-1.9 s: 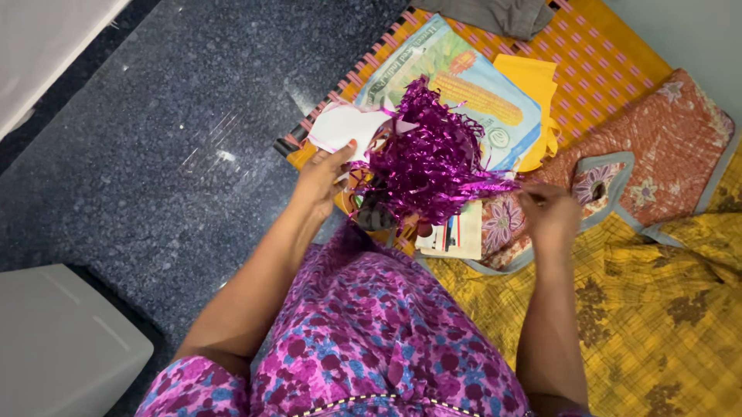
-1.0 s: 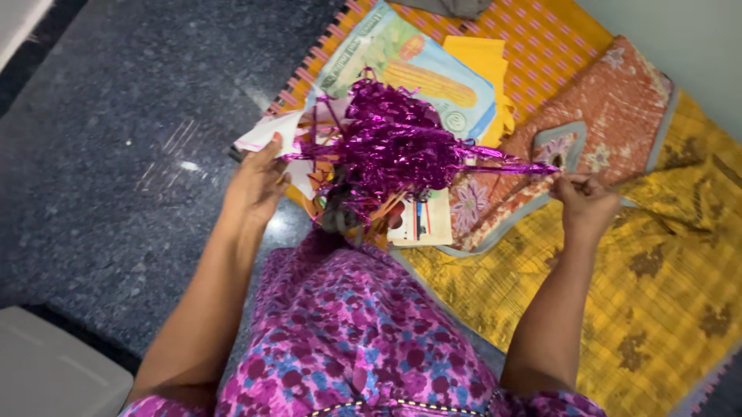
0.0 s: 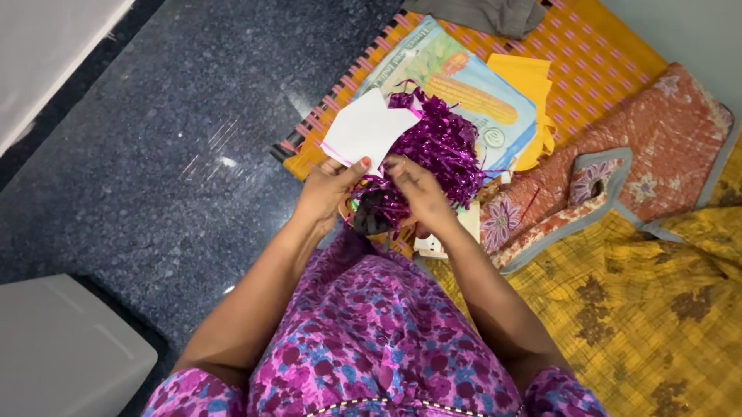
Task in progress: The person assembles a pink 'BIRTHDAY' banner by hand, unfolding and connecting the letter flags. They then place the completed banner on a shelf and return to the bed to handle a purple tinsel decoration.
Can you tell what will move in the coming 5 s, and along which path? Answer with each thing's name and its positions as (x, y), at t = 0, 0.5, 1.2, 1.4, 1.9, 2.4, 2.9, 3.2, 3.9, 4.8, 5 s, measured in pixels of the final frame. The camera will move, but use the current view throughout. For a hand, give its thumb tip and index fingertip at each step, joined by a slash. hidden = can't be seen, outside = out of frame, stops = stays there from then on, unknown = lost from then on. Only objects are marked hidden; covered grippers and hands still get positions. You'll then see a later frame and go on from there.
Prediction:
pink paper letter banner: (366, 131) (369, 125) (348, 126) (353, 133) (349, 129) (329, 119) (375, 129) (380, 129) (341, 120) (341, 118) (336, 129)
purple tinsel bundle: (438, 151) (435, 150) (425, 144) (429, 141) (425, 144) (416, 148) (435, 152) (437, 153) (415, 154) (423, 157) (419, 159)
left hand: (365, 162)/(369, 155) (365, 162)/(369, 159) (356, 147)/(357, 152) (358, 147)/(355, 165) (360, 150)/(363, 152) (335, 134)/(343, 128) (371, 150)/(378, 156) (371, 152)/(377, 158) (338, 128)/(353, 134) (312, 122)/(328, 127) (312, 119)/(328, 126)
right hand: (389, 170)/(380, 164) (390, 177)/(386, 184) (389, 178)/(408, 155) (374, 183)/(392, 163) (382, 189)/(384, 186) (442, 181)/(442, 171) (398, 161)/(387, 160) (394, 168)/(386, 173) (449, 157)/(444, 150) (572, 192)/(576, 194) (588, 194)/(591, 191)

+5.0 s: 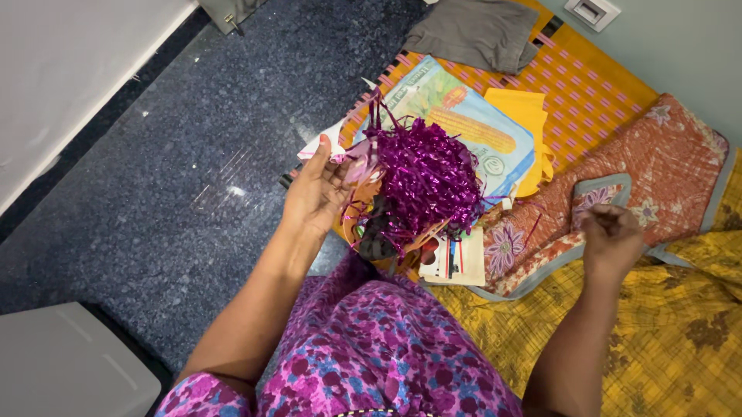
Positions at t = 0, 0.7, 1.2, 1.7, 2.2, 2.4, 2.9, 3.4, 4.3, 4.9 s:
pink paper letter banner: (343, 151) (363, 146) (331, 150) (304, 139) (352, 166) (347, 172) (369, 186) (428, 210) (272, 143) (277, 168)
purple tinsel bundle: (423, 180) (442, 170) (421, 173) (425, 177) (435, 170) (438, 166) (446, 164) (450, 176) (477, 181) (484, 187)
left hand: (321, 141)/(336, 149) (351, 152)/(369, 152) (310, 131)/(324, 142) (271, 115)/(283, 127) (321, 171)/(321, 157) (306, 163)/(292, 158) (263, 122)/(266, 126) (435, 222)/(436, 203) (259, 112)/(252, 99) (242, 119)/(234, 111)
right hand: (590, 212)/(593, 209) (383, 179)/(375, 166) (423, 178)/(413, 171) (588, 206)/(601, 177) (407, 182)/(399, 160) (423, 178)/(417, 174) (482, 157)/(473, 167) (491, 173)/(479, 178) (728, 254)/outside (360, 219)/(368, 180)

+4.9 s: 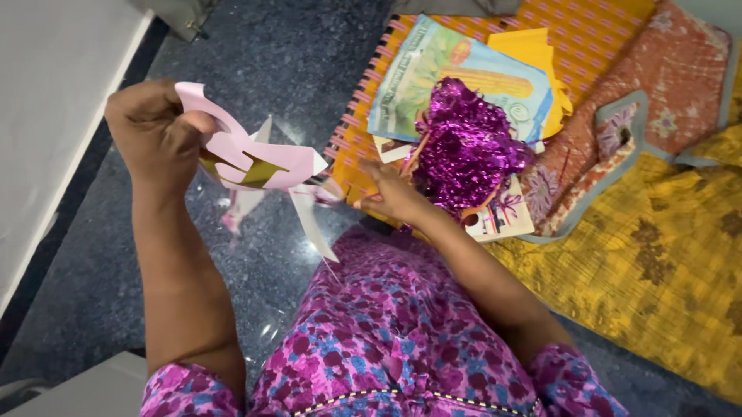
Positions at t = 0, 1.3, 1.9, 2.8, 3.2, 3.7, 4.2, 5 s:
pink paper letter banner: (257, 168) (312, 218) (324, 208) (331, 235) (338, 228) (349, 223) (350, 172) (375, 160)
left hand: (209, 123)/(204, 119) (279, 204)/(289, 163) (335, 194)/(332, 160) (372, 199)/(383, 138) (378, 204)/(366, 175) (381, 191)/(371, 172) (357, 170)/(352, 159) (368, 177)/(370, 149)
right hand: (357, 208)/(358, 168) (362, 181)/(372, 183) (417, 146)/(416, 143) (416, 143)/(405, 153) (423, 151)/(414, 161) (443, 150)/(440, 163) (425, 184)/(427, 183) (405, 225)/(412, 221)

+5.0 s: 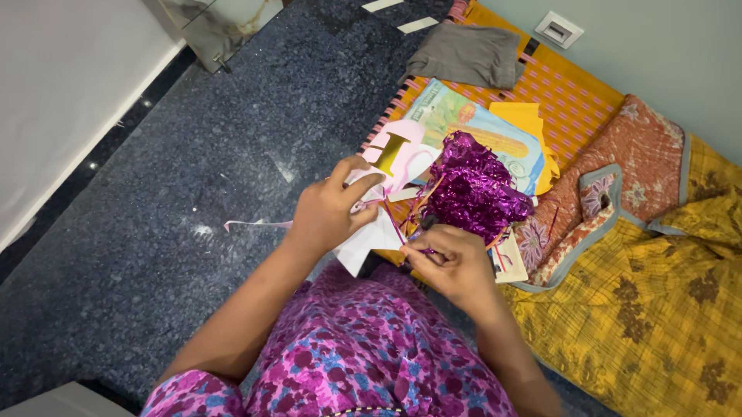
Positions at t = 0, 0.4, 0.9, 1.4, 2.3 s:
pink paper letter banner: (383, 191) (400, 197) (401, 245) (397, 264) (413, 207)
left hand: (374, 207)/(379, 181) (377, 202)/(379, 173) (400, 245)/(400, 224) (406, 253)/(403, 233) (379, 221)/(385, 224)
right hand: (407, 253)/(414, 250) (430, 239)/(435, 239) (445, 223)/(444, 221) (462, 212)/(456, 213) (446, 220)/(445, 199)

